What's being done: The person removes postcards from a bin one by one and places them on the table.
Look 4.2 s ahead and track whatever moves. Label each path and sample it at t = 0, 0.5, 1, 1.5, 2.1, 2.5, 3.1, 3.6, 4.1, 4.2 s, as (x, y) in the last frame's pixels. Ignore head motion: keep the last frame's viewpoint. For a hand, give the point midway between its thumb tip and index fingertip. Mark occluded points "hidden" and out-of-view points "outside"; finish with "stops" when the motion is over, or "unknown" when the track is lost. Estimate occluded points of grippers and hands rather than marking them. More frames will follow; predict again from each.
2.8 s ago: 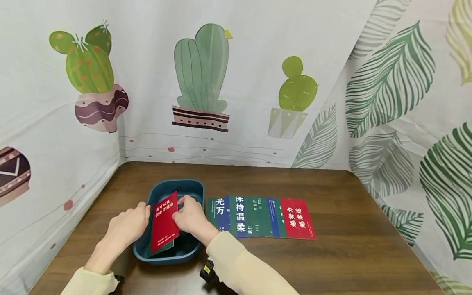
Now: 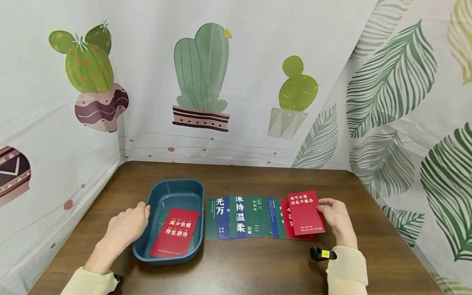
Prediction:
right hand: (311, 203) (310, 209) (309, 211) (307, 210) (305, 197) (283, 185) (225, 193) (177, 214) (179, 210) (180, 208)

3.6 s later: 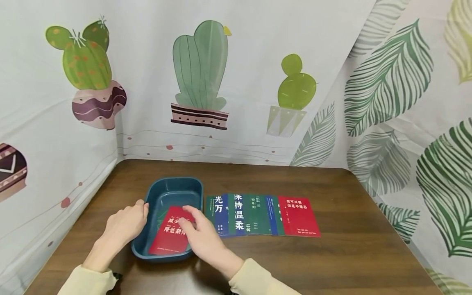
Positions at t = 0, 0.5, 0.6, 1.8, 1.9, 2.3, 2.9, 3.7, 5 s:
red postcard with bold text (减少依赖 降低期待): (172, 231) (170, 231) (169, 230) (161, 223) (161, 221) (164, 217) (167, 207) (197, 198) (315, 198)
right hand: (177, 211) (178, 208) (179, 206) (166, 214) (166, 214) (170, 211) (175, 204) (207, 195) (318, 191)

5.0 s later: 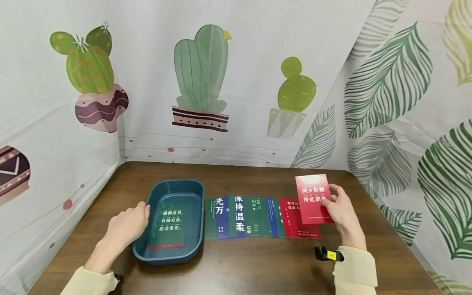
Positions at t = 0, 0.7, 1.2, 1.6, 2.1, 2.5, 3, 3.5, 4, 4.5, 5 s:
red postcard with bold text (减少依赖 降低期待): (315, 199) (312, 216) (311, 217) (308, 216) stops
right hand: (318, 192) (317, 207) (315, 208) (313, 210) (312, 214) (312, 213) (311, 214) (309, 196) (275, 183) (214, 182) (178, 198)

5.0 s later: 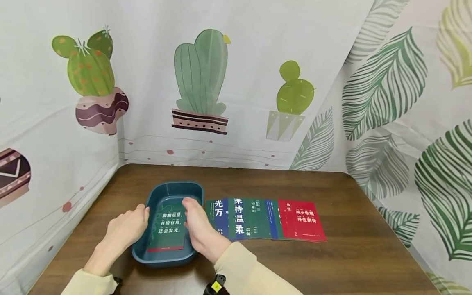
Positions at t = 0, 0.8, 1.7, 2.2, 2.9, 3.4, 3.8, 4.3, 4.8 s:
green postcard with three white text lines: (169, 226) (161, 227) (161, 222) (161, 215) (177, 211) (204, 203) (241, 190) (274, 194) (307, 203)
red postcard with vertical text (再坚持一下): (165, 249) (155, 247) (156, 246) (172, 235) stops
right hand: (178, 200) (177, 211) (167, 216) (165, 215) (180, 213) (212, 195) (249, 186) (280, 185) (312, 194)

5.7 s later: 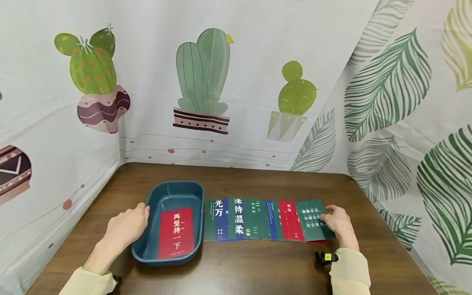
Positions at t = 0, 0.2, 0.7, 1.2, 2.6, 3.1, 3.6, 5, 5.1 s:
red postcard with vertical text (再坚持一下): (176, 233) (176, 233) (176, 233) (176, 233) (176, 233) (176, 233) (175, 234) (163, 229) (162, 229)
right hand: (318, 211) (319, 212) (317, 207) (305, 195) (225, 180) (180, 188) (178, 199) (164, 215) (161, 216)

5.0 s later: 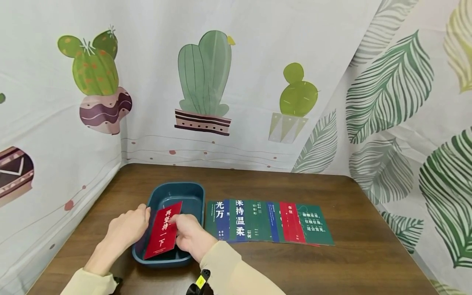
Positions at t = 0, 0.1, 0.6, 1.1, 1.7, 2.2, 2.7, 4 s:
red postcard with vertical text (再坚持一下): (164, 230) (163, 230) (161, 227) (165, 220) (195, 208) (234, 203) (274, 210) (328, 222)
right hand: (165, 216) (162, 217) (163, 217) (167, 211) (198, 198) (236, 196) (272, 198) (322, 213)

